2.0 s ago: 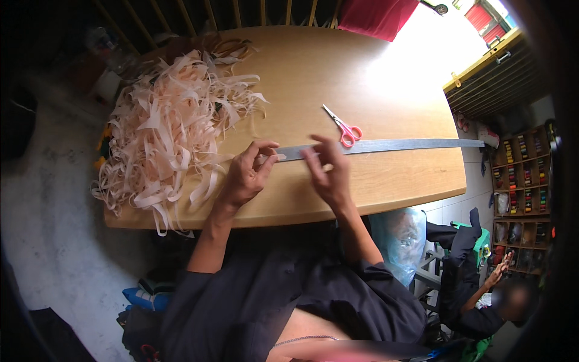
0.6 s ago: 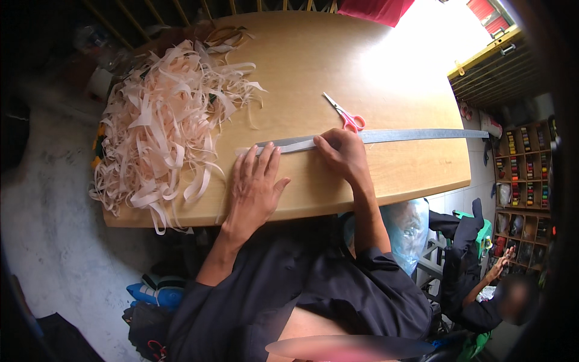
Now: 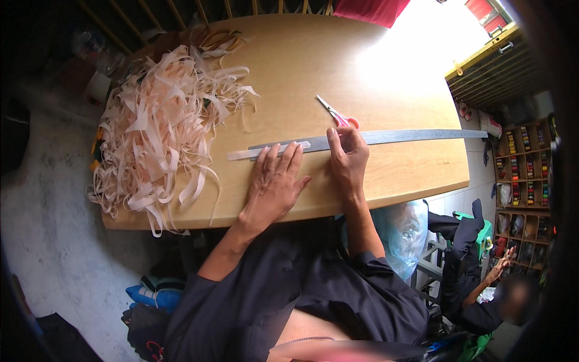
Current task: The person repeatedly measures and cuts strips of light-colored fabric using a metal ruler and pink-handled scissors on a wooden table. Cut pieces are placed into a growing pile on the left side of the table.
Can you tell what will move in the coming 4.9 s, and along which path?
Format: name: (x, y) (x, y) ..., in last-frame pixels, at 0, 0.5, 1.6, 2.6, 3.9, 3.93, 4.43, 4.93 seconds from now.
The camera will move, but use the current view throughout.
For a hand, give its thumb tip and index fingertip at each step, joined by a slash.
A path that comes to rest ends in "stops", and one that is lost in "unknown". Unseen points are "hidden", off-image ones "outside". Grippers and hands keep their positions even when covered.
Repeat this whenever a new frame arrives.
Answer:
pink-handled scissors: (338, 117) (338, 117) (338, 117) (338, 117) (301, 167) (300, 170) (276, 188) (279, 186)
left hand: (305, 179)/(300, 147) (306, 178)/(303, 149) (249, 159)/(247, 152) (247, 157)/(245, 153) (247, 156)/(244, 153) (247, 157)/(244, 153) (253, 163)/(251, 159) (249, 169)/(252, 162)
right hand: (331, 128)/(332, 132) (330, 132)/(331, 130) (309, 150)/(313, 153) (312, 150)/(315, 151) (295, 184)/(293, 185) (292, 190)/(291, 191) (279, 182)/(286, 212) (276, 187)/(288, 211)

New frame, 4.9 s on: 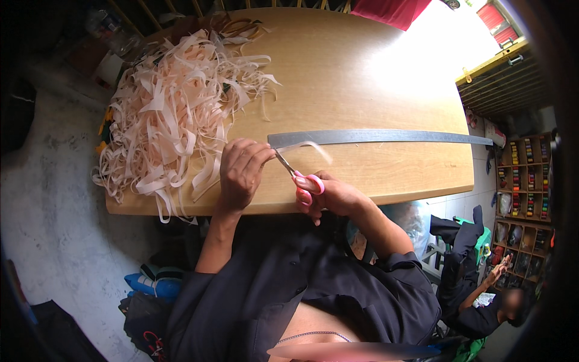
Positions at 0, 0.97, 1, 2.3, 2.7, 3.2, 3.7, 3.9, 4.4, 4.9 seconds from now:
pink-handled scissors: (298, 176) (359, 128) (360, 127) (346, 123) stops
pale pink fabric strip: (305, 144) (299, 153) (299, 153) (305, 141) (295, 137) (299, 140) (302, 141) (304, 139) (300, 142) (440, 182)
left hand: (266, 157)/(271, 150) (258, 146)/(255, 142) (258, 146)/(255, 142) (268, 140)/(274, 136) (297, 150)/(302, 145) (293, 147)/(300, 144) (295, 149)/(302, 146) (298, 150)/(305, 146) (299, 156)/(302, 146) (272, 153)/(276, 142)
right hand: (294, 176)/(303, 202) (356, 140)/(360, 144) (359, 138)/(362, 142) (319, 149)/(322, 147) (309, 154)/(312, 150) (302, 156)/(302, 147) (302, 159)/(302, 152) (300, 164)/(302, 159) (299, 164)/(302, 160) (427, 188)/(422, 183)

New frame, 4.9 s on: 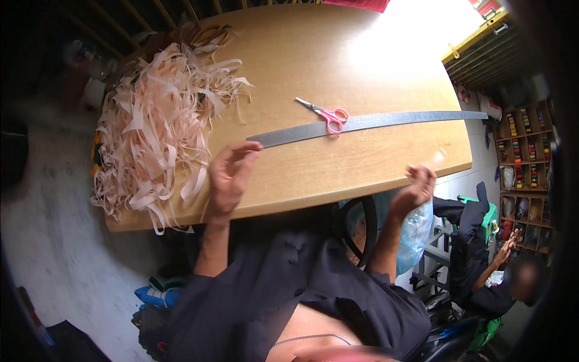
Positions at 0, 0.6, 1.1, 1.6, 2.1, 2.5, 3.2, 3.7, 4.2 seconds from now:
thin pale pink fabric strip: hidden hidden (196, 149) (188, 159) (286, 163) (267, 163) (247, 151) (262, 163) (257, 144)
left hand: (253, 155)/(256, 144) (199, 163)/(199, 153) (190, 149)/(190, 139) (179, 150)/(181, 140) (271, 163)/(279, 148) (250, 167)/(251, 156) (219, 158)/(216, 150) (250, 164)/(248, 160) (225, 152)/(223, 147)
right hand: (421, 171)/(415, 167) (369, 253)/(371, 252) (384, 248)/(385, 249) (434, 235)/(436, 236) (281, 179)/(286, 160) (287, 161)/(288, 176) (279, 163)/(283, 163) (280, 164)/(285, 163) (285, 137)/(292, 134)

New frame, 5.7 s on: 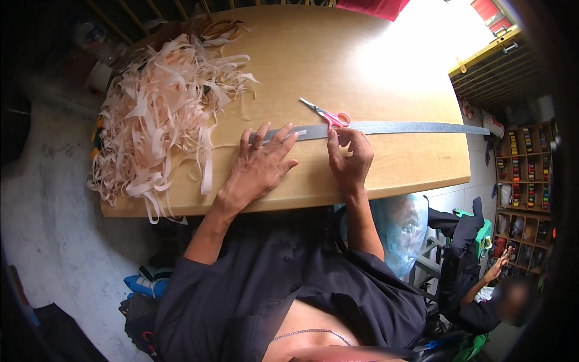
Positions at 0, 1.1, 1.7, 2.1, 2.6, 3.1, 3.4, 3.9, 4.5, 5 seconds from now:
pink-handled scissors: (327, 115) (327, 115) (327, 115) (327, 115) (327, 116) (331, 105) (280, 162) (272, 173) (322, 133) (341, 116)
thin pale pink fabric strip: (276, 139) (280, 142) (281, 141) (280, 140) (280, 139) (280, 141) (280, 140) (282, 143) (280, 155) (280, 155)
left hand: (293, 164)/(294, 135) (298, 165)/(299, 138) (252, 148)/(249, 142) (243, 143)/(238, 140) (244, 145)/(242, 139) (246, 145)/(241, 142) (247, 145)/(242, 141) (250, 149)/(246, 145) (243, 140)/(238, 136) (239, 137)/(237, 135)
right hand: (332, 132)/(336, 131) (314, 146)/(312, 136) (313, 143)/(312, 140) (313, 143)/(313, 141) (341, 131)/(343, 122) (339, 113)/(344, 109) (290, 171)/(282, 179) (270, 179)/(281, 202) (317, 143)/(325, 147) (348, 129)/(354, 129)

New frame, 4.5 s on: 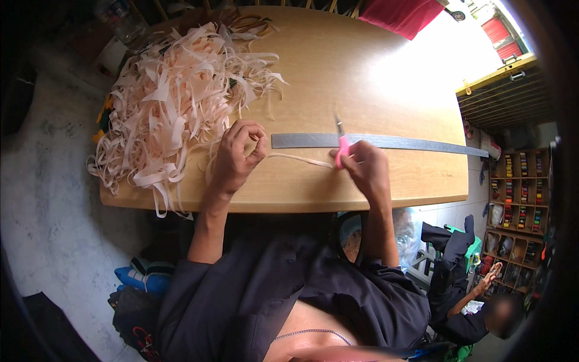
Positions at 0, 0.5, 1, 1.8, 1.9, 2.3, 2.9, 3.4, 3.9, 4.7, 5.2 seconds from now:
pink-handled scissors: (343, 142) (359, 127) (355, 124) stops
thin pale pink fabric strip: hidden hidden hidden hidden hidden (265, 124) (266, 130) (269, 118) (272, 140) stops
left hand: (266, 140)/(261, 135) (260, 136)/(258, 134) (253, 135)/(256, 130) (253, 136)/(260, 131) (253, 137)/(260, 131) (258, 135)/(261, 125) (261, 138)/(263, 134) (264, 136)/(268, 125) (265, 142)/(270, 135) (264, 141)/(268, 135) (269, 140)/(268, 132)
right hand: (336, 151)/(342, 155) (364, 140)/(369, 141) (322, 155)/(326, 148) (447, 212)/(445, 209) (436, 229)/(432, 229) (435, 236)/(435, 238) (459, 229)/(460, 231) (421, 241)/(423, 246) (413, 244)/(418, 249) (458, 230)/(467, 221) (460, 229)/(468, 218)

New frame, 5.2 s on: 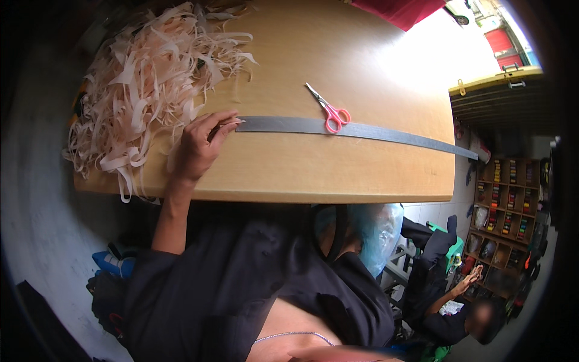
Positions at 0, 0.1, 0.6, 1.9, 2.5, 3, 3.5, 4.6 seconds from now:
thin pale pink fabric strip: (239, 121) (241, 120) (242, 123) (266, 123) (260, 124) (263, 126) (266, 127) (271, 129)
left hand: (235, 124)/(235, 115) (235, 125)/(235, 116) (235, 124)/(238, 119) (228, 131)/(228, 126) (275, 159)/(272, 124) (283, 160)/(272, 125) (290, 159)/(283, 126) (278, 163)/(267, 127)
right hand: (442, 230)/(451, 219) (442, 230)/(450, 219) (442, 228)/(445, 225) (292, 128)/(297, 132) (290, 129)/(296, 130) (333, 130)/(337, 130) (336, 118)/(342, 114) (295, 133)/(299, 127)

